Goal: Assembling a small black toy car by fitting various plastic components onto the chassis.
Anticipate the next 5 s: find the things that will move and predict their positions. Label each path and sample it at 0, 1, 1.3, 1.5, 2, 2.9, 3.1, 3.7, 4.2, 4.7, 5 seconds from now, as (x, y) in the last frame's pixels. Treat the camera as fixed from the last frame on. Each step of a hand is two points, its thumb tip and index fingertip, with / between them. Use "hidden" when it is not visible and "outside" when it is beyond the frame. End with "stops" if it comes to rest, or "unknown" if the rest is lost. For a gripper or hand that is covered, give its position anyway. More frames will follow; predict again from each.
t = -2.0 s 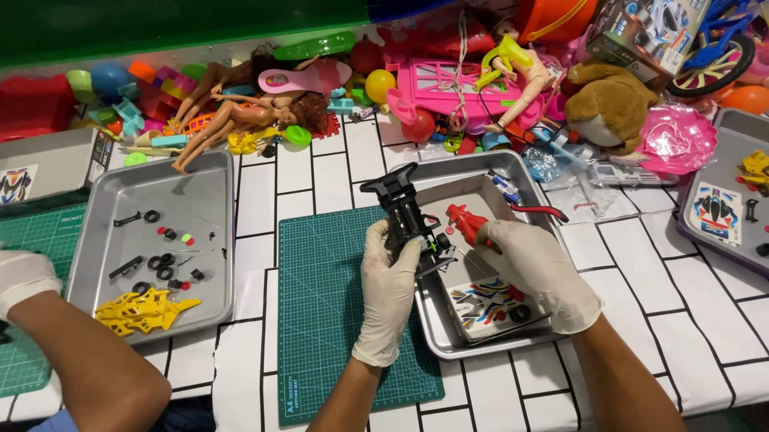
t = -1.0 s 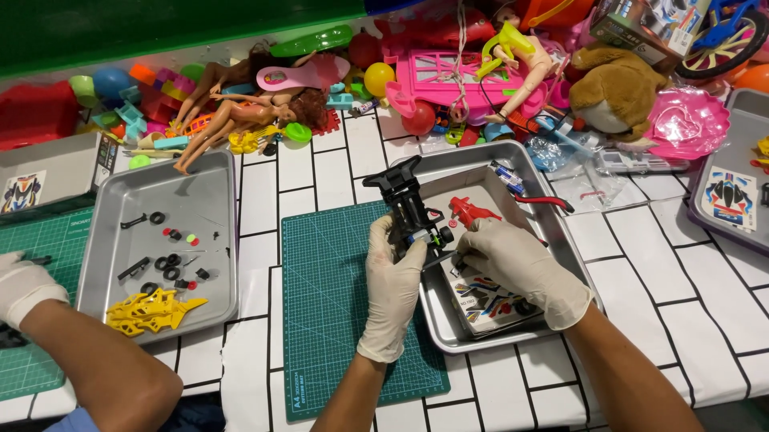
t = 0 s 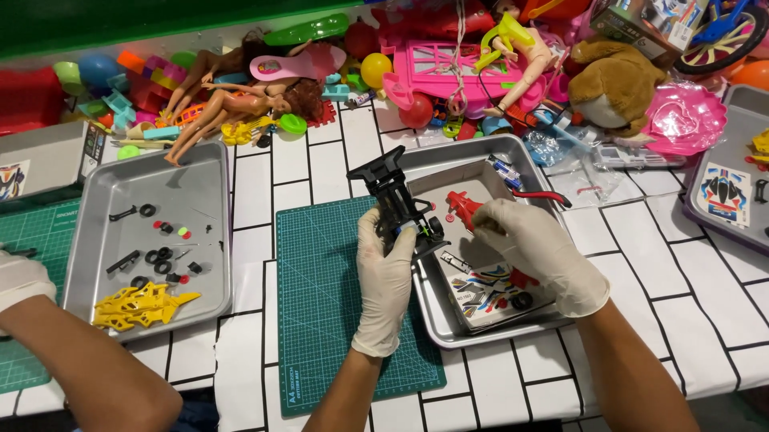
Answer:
black toy car chassis: (396, 204) (402, 210) (412, 217) (431, 227) (443, 229) (438, 226) (431, 222) (398, 208) (406, 203) stops
left hand: (418, 228)/(397, 212) (423, 235)/(394, 203) (428, 241)/(393, 193) (433, 253)/(404, 192) (441, 258)/(420, 191) (437, 252)/(414, 190) (429, 247)/(399, 190) (412, 235)/(383, 208) (418, 234)/(384, 185) (423, 238)/(385, 199) (434, 239)/(416, 217)
right hand: (479, 235)/(476, 221) (486, 243)/(489, 234) (485, 233)/(474, 213) (496, 205)/(483, 188) (500, 197)/(484, 194) (502, 196)/(484, 197) (503, 193)/(489, 191) (480, 244)/(470, 244) (475, 248)/(473, 238) (471, 253)/(468, 243) (468, 251)/(467, 241)

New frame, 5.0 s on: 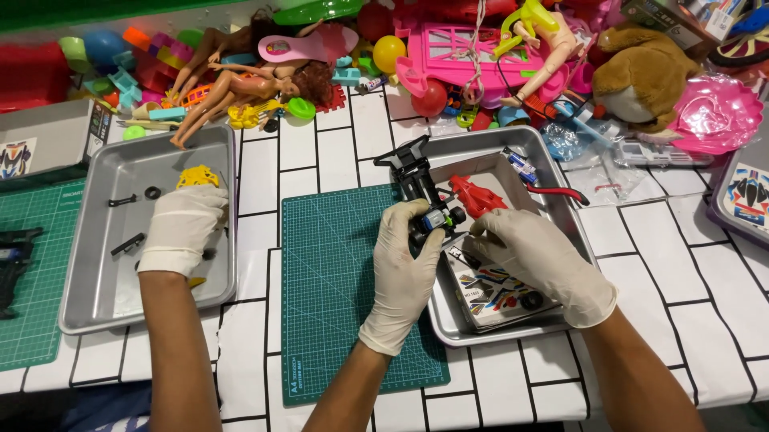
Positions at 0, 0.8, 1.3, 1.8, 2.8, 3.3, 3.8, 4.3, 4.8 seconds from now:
black toy car chassis: (421, 192) (421, 188) (423, 187) (423, 191) (429, 190) (374, 207) (407, 204) (425, 206) (434, 218)
left hand: (444, 232)/(427, 209) (440, 223)/(425, 202) (442, 228)/(431, 208) (442, 230)/(431, 211) (443, 227)/(423, 199) (409, 226)/(380, 185) (433, 226)/(415, 202) (432, 221)/(415, 189) (444, 235)/(415, 194)
right hand: (478, 245)/(478, 235) (474, 247)/(478, 238) (475, 247)/(474, 238) (469, 265)/(475, 249) (472, 246)/(465, 232) (476, 232)/(471, 214) (479, 233)/(474, 217) (493, 211)/(491, 198) (486, 216)/(484, 204)

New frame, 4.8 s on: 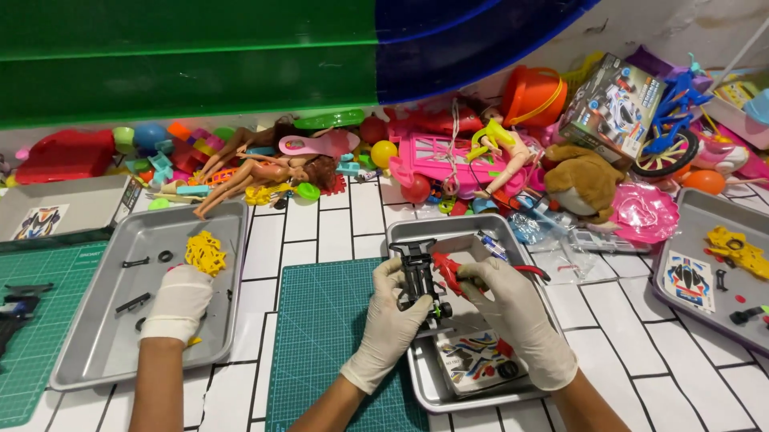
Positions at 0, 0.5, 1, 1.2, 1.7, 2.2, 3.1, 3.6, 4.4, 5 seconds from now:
black toy car chassis: (419, 283) (413, 278) (414, 273) (418, 282) (422, 283) (429, 285) (395, 274) (391, 274) (417, 293) (417, 288)
left hand: (428, 298)/(403, 262) (436, 302)/(434, 279) (435, 294)/(435, 277) (424, 298)/(427, 272) (420, 293)/(403, 240) (425, 295)/(417, 246) (382, 273)/(342, 228) (383, 268)/(367, 243) (408, 285)/(404, 258) (408, 284)/(402, 254)
right hand: (464, 284)/(462, 273) (431, 297)/(426, 285) (418, 301)/(412, 283) (441, 269)/(435, 253) (437, 276)/(434, 253) (436, 271)/(433, 256) (465, 314)/(462, 308) (462, 298)/(463, 284) (447, 268)/(441, 262) (446, 263)/(436, 257)

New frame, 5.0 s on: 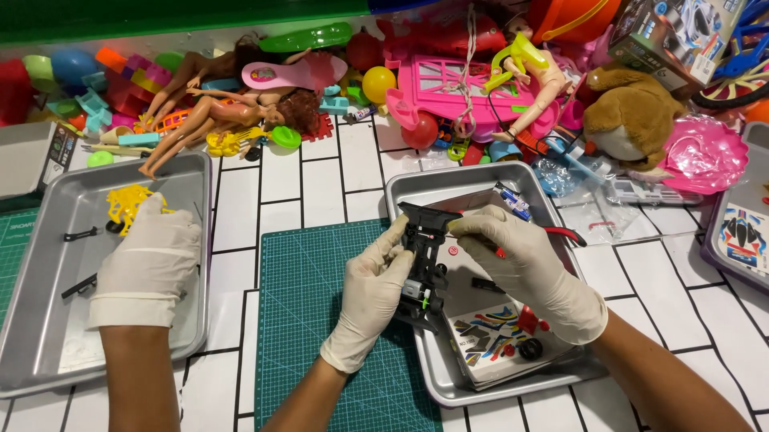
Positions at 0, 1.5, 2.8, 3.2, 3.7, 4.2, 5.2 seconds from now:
black toy car chassis: (423, 264) (426, 263) (429, 267) (418, 262) (397, 250) stops
small flat black plastic strip: (485, 284) (485, 284) (485, 284) (485, 284) (485, 284) (464, 285) (463, 287)
left hand: (411, 257)/(403, 219) (413, 264)/(405, 224) (417, 266)/(409, 224) (407, 260)/(397, 221) (387, 247)/(365, 215) (397, 245)/(391, 225) (397, 245)/(389, 229)
right hand: (460, 233)/(449, 228) (461, 233)/(455, 233) (458, 240)/(457, 236) (468, 250)/(468, 226) (508, 286)/(510, 272) (480, 281)/(486, 271) (495, 293)/(499, 285)

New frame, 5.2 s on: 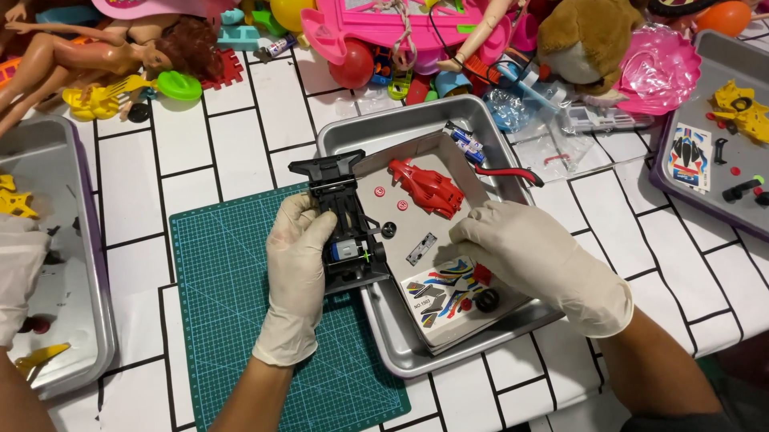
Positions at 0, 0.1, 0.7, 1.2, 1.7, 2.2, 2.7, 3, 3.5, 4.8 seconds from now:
black toy car chassis: (341, 222) (341, 222) (346, 222) (351, 226) (348, 231) (349, 229) (344, 231) (344, 231) (341, 236) (354, 240)
left hand: (339, 214)/(328, 196) (340, 214)/(329, 196) (343, 213)/(335, 195) (351, 222)/(348, 200) (348, 227)/(347, 205) (350, 220)/(345, 206) (348, 222)/(340, 205) (348, 220)/(339, 206) (329, 203)/(336, 215) (344, 214)/(347, 221)
right hand: (455, 251)/(459, 243) (464, 256)/(466, 246) (444, 279)/(456, 259) (438, 251)/(438, 242) (431, 230)/(418, 219) (356, 197)/(346, 190) (336, 183)/(325, 184) (340, 182)/(331, 186) (340, 197)/(320, 200) (368, 205)/(356, 200)

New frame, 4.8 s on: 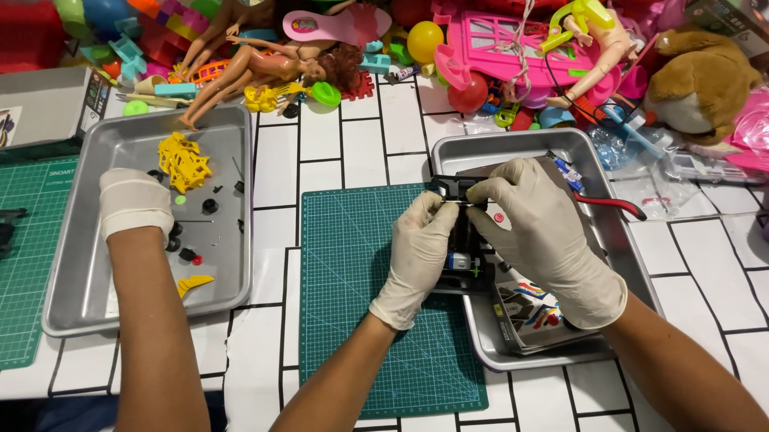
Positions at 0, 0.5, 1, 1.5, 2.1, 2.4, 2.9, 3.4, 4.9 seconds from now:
left hand: (455, 212)/(456, 218) (448, 200)/(435, 222) (440, 201)/(444, 213) (445, 202)/(447, 210) (448, 202)/(451, 212) (449, 204)/(450, 215) (450, 206)/(455, 216) (449, 205)/(454, 215) (456, 212)/(458, 222)
right hand: (479, 206)/(474, 198) (558, 231)/(533, 205) (554, 273)/(557, 258) (522, 252)/(524, 242) (482, 197)/(473, 194) (488, 195)/(470, 193) (479, 200)/(467, 190) (476, 199)/(466, 197) (475, 209)/(477, 153)

